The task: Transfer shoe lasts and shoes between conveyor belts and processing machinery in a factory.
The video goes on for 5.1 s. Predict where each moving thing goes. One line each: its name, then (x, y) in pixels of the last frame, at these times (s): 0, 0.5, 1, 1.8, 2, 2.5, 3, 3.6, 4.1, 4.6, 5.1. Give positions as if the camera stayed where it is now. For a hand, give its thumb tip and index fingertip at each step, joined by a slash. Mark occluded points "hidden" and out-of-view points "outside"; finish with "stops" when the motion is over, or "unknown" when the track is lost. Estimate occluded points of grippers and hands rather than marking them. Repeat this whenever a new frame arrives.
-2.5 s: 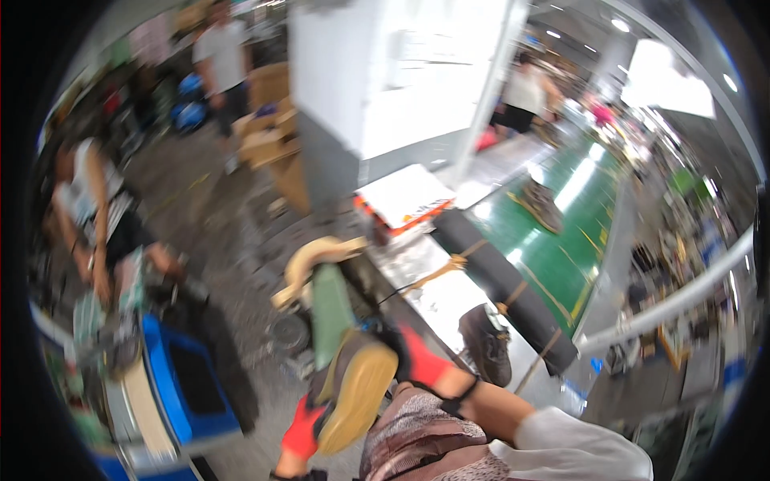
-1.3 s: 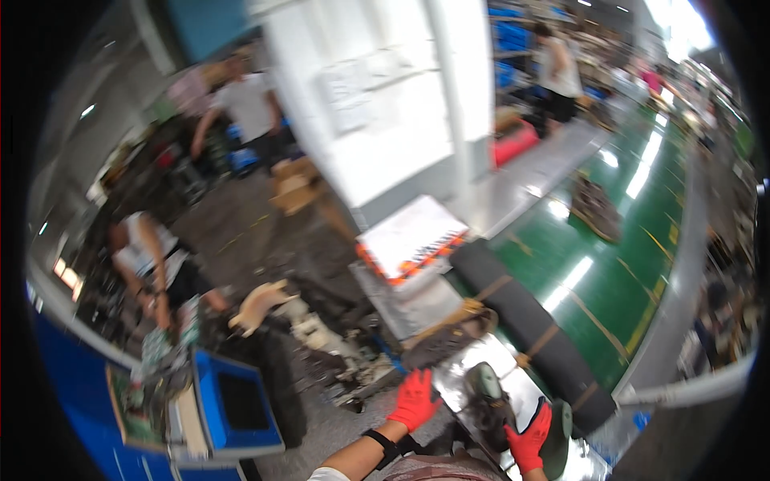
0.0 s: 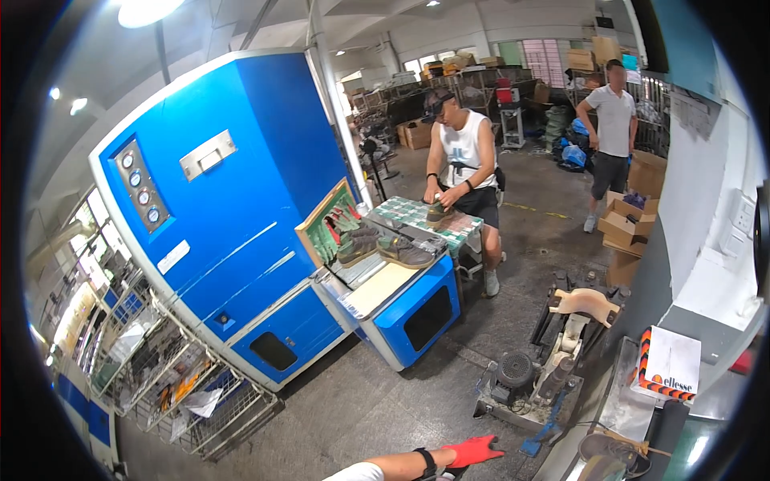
brown sneaker with gum sole: hidden (579, 454) (565, 426) (569, 392) (570, 400) (574, 400) (562, 426) (467, 436) (544, 480) outside outside
green plastic shoe last: hidden (598, 419) (563, 392) hidden hidden hidden hidden (570, 401) hidden hidden hidden
left hand: (504, 454)/(497, 439) (555, 446)/(557, 437) (512, 429)/(520, 419) (532, 418)/(550, 432) (549, 393)/(570, 407) (549, 390)/(572, 402) (539, 412)/(554, 410) (437, 432)/(459, 415) (540, 480)/(550, 450) outside/(564, 466) (426, 387)/(417, 374)
right hand: outside (618, 461)/(618, 449) (574, 411)/(606, 396) (554, 373)/(603, 354) (553, 374)/(602, 362) (556, 380)/(603, 367) (557, 409)/(597, 394) (581, 401)/(575, 391) unknown

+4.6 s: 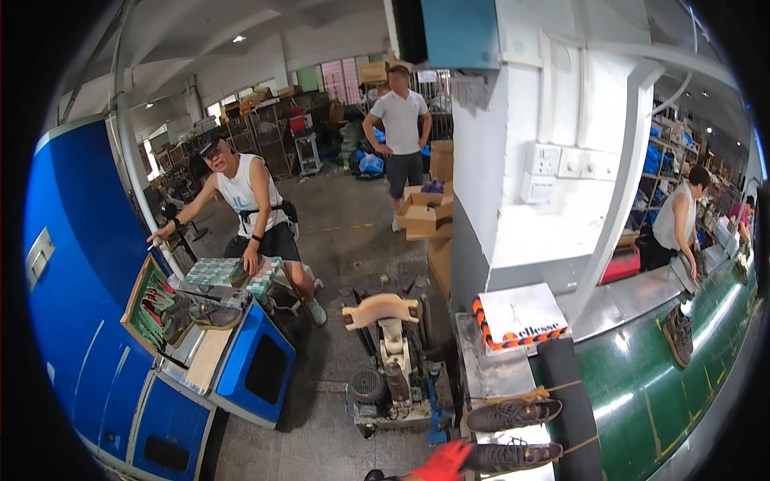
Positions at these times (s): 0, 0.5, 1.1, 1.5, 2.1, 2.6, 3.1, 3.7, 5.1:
left hand: (462, 471)/(465, 448) (293, 436)/(280, 427) (242, 366)/(219, 357) (292, 432)/(290, 426) (214, 377)/(194, 368) (316, 476)/(316, 471) (231, 397)/(214, 399) (229, 349)/(208, 350) (371, 463)/(371, 462)
right hand: outside outside (490, 472)/(517, 457) (491, 468)/(516, 454) (485, 458)/(508, 445) (493, 469)/(517, 458) (500, 462)/(525, 446) (508, 463)/(519, 450) (523, 432)/(544, 425)

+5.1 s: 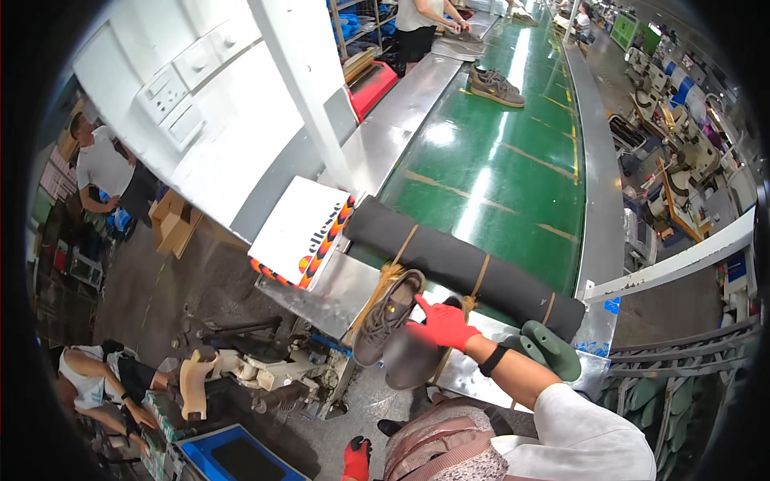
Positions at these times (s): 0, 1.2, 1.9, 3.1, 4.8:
brown sneaker with gum sole: (386, 316) (453, 218) (452, 187) stops
brown sneaker with gum sole: (419, 349) (493, 209) (499, 124) stops
green plastic shoe last: (523, 355) (523, 355) (558, 375) (564, 455) hidden
green plastic shoe last: (552, 349) (552, 349) (560, 355) (561, 396) hidden
left hand: (366, 443)/(365, 440) (373, 452)/(374, 450) (416, 355)/(414, 343) (539, 401)/(527, 403) unknown
right hand: (413, 326)/(426, 296) (467, 195)/(452, 184) (501, 365)/(510, 345) (521, 435)/(533, 432) unknown

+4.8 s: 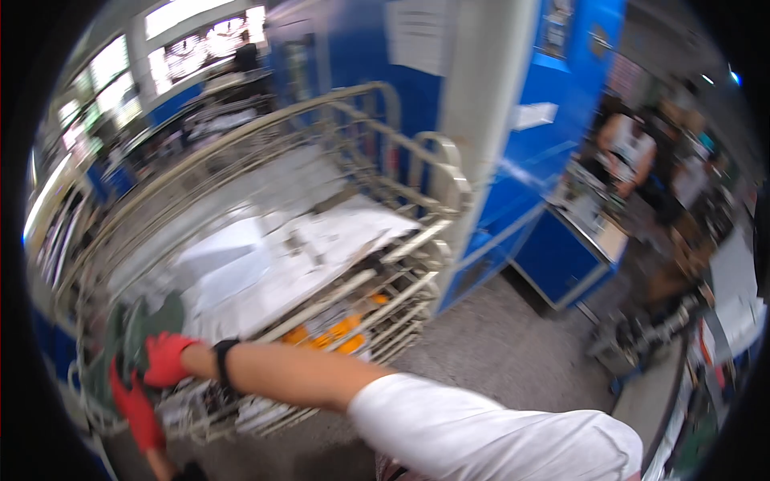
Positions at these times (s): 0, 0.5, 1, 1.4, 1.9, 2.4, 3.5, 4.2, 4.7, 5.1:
brown sneaker with gum sole: hidden (620, 218) (620, 218) (620, 218) (622, 222) (611, 227) (679, 333) (701, 334) stops
brown sneaker with gum sole: hidden hidden (630, 211) (630, 211) (627, 210) (621, 223) (689, 400) stops
green plastic shoe last: hidden hidden (621, 198) (621, 198) (622, 197) hidden (700, 394) stops
left hand: (130, 372)/(116, 354) (403, 401)/(393, 390) (561, 322)/(555, 307) (618, 260)/(622, 242) (613, 225)/(617, 210) (607, 230)/(603, 218) (672, 324)/(679, 317) (691, 343)/(697, 324) (699, 320)/(701, 328) (695, 329)/(690, 334)
right hand: (155, 384)/(157, 345) (439, 372)/(429, 340) (585, 344)/(585, 340) (635, 298)/(638, 296) (624, 219)/(628, 205) (618, 223)/(620, 212) (691, 404)/(697, 407) (704, 331)/(709, 331) (700, 325)/(709, 321) (700, 325)/(707, 322)

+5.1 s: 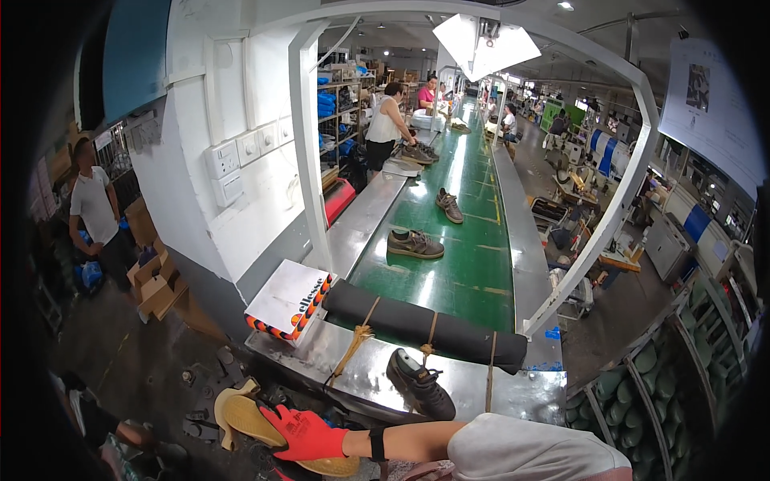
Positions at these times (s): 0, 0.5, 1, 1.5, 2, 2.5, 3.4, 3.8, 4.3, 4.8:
brown sneaker with gum sole: (286, 433) (288, 437) outside (345, 419) (358, 362) (353, 369) stops
brown sneaker with gum sole: (420, 384) (420, 384) (420, 384) (420, 384) (420, 384) (423, 386) (280, 433) (287, 439) (288, 440) outside
green plastic shoe last: hidden hidden (268, 450) (361, 404) (471, 373) (473, 365) (474, 376) stops
green plastic shoe last: (410, 362) (410, 362) (410, 362) (410, 362) (410, 362) (400, 363) hidden hidden hidden (257, 431)
left hand: (287, 454)/(292, 445) (297, 455)/(302, 444) outside (340, 466)/(325, 462) (390, 393)/(358, 378) (422, 390)/(409, 388) (272, 434)/(280, 409) (289, 453)/(296, 434) (292, 445)/(293, 426) outside
right hand: (280, 453)/(263, 406) (284, 460)/(273, 411) (289, 437)/(276, 433) (377, 401)/(358, 398) (472, 388)/(483, 368) (471, 381)/(485, 357) (259, 451)/(235, 404) (271, 458)/(245, 411) (271, 460)/(249, 415) (312, 464)/(307, 428)

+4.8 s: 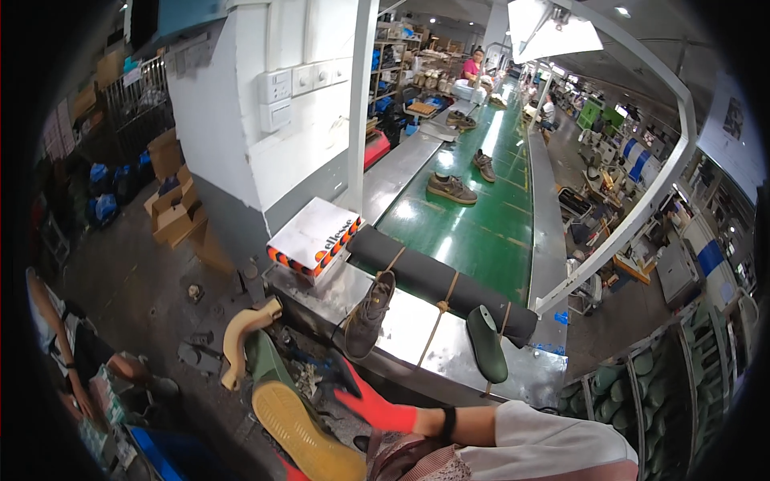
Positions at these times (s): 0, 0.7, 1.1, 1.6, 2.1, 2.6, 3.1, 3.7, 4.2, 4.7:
brown sneaker with gum sole: (369, 315) (369, 315) (371, 308) (409, 281) (445, 230) hidden hidden hidden hidden hidden
brown sneaker with gum sole: (303, 435) (366, 393) (400, 317) (435, 259) (460, 199) hidden hidden hidden hidden hidden
green plastic shoe last: (486, 344) (486, 344) (486, 344) (465, 330) (490, 365) (499, 425) hidden hidden hidden hidden
green plastic shoe last: (267, 363) (437, 293) (499, 331) (502, 341) (491, 347) (509, 396) outside hidden hidden hidden
left hand: (303, 449)/(301, 436) (358, 401)/(339, 376) (401, 315)/(387, 298) (427, 239)/(416, 244) (482, 317)/(474, 311) (490, 396)/(488, 396) outside unknown
right hand: (320, 404)/(319, 365) (439, 335)/(461, 289) (500, 353)/(517, 335) (463, 350)/(482, 328) (473, 380)/(493, 382) (491, 415)/(473, 427) outside unknown

